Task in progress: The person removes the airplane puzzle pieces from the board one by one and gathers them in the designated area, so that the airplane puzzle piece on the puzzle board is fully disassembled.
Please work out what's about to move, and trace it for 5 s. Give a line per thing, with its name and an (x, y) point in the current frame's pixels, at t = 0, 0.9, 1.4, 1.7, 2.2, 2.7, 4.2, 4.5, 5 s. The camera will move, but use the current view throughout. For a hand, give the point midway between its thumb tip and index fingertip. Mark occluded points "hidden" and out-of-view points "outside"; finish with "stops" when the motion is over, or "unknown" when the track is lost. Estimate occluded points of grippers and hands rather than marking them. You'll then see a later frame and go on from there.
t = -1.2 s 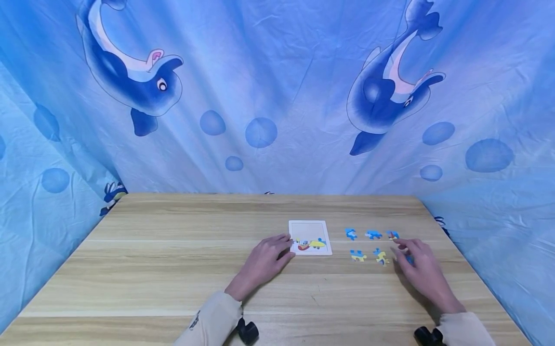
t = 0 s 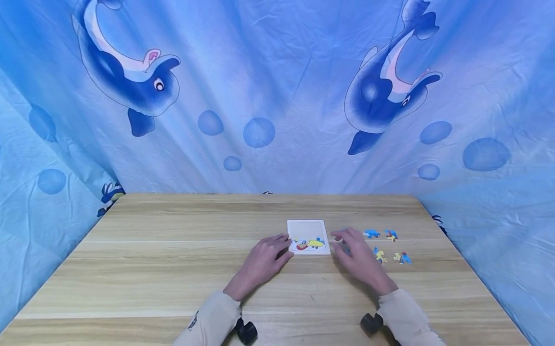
white puzzle corner piece with red and yellow marks: (297, 246) (297, 246) (297, 246) (295, 246) (296, 246) (297, 244) (302, 246) (309, 248) (326, 256)
right hand: (329, 242) (301, 242) (294, 245) (292, 245) (293, 245) (293, 243) (298, 244) (305, 248) (322, 254)

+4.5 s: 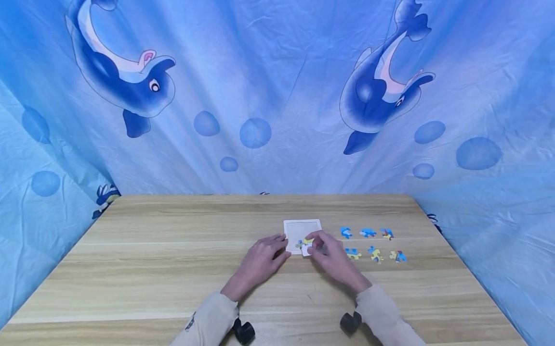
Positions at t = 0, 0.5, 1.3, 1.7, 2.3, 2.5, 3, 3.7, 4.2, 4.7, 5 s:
white puzzle corner piece with red and yellow marks: (306, 248) (322, 256) (340, 266) (347, 271) (358, 279) (361, 281) (362, 284) (362, 284) (361, 286) hidden hidden
right hand: (302, 247) (318, 254) (336, 264) (344, 270) (355, 277) (358, 279) (359, 281) (359, 278) (350, 266) (326, 257) (314, 254)

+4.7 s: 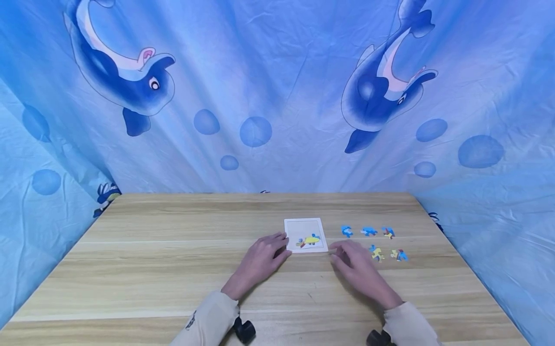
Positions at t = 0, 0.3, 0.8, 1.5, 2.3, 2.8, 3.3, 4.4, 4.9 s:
yellow and white puzzle edge piece: (306, 242) (306, 242) (306, 242) (306, 243) (306, 243) (306, 242) (306, 244) (316, 247) (334, 254)
right hand: (327, 256) (315, 253) (303, 249) (297, 247) (297, 247) (298, 247) (297, 247) (309, 250) (327, 256)

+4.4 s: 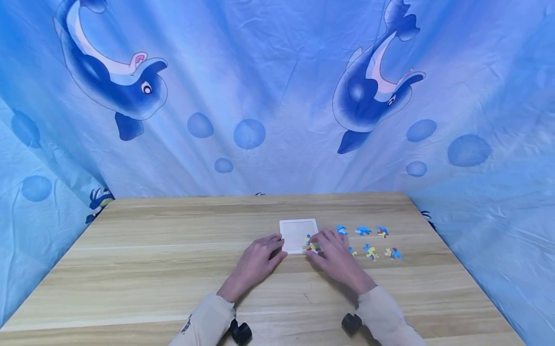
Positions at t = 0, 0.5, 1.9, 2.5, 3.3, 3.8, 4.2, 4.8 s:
yellow and white puzzle edge piece: (310, 247) (328, 254) (368, 272) (376, 278) (381, 281) (383, 281) hidden hidden
right hand: (303, 251) (321, 256) (361, 274) (370, 283) (374, 285) (373, 283) (369, 273) (347, 260)

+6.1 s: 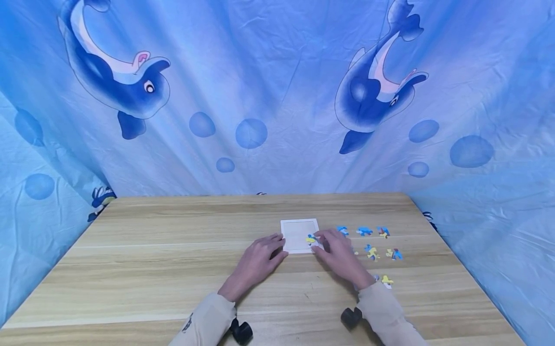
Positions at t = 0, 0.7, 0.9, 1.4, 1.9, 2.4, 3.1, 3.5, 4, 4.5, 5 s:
yellow, blue and white puzzle corner piece: (311, 239) (311, 239) (311, 240) (310, 240) (311, 240) (311, 241) (318, 241) (325, 242) (334, 244) (343, 248) (353, 252)
right hand: (309, 244) (305, 242) (305, 242) (305, 242) (306, 241) (307, 239) (316, 239) (323, 241) (333, 242) (341, 245) (351, 249)

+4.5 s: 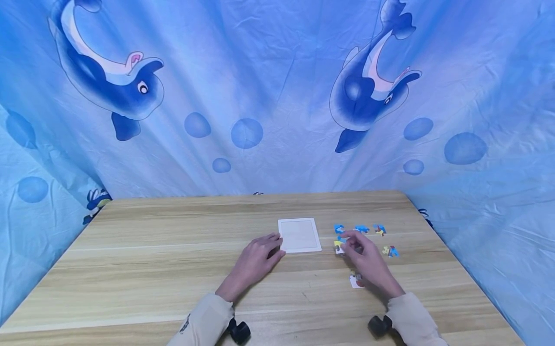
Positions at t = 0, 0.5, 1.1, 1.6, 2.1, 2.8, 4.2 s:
yellow, blue and white puzzle corner piece: (339, 246) (349, 250) (360, 253) (370, 257) (384, 263) (397, 272) hidden
right hand: (338, 244) (348, 247) (359, 251) (370, 254) (384, 260) (397, 266) unknown

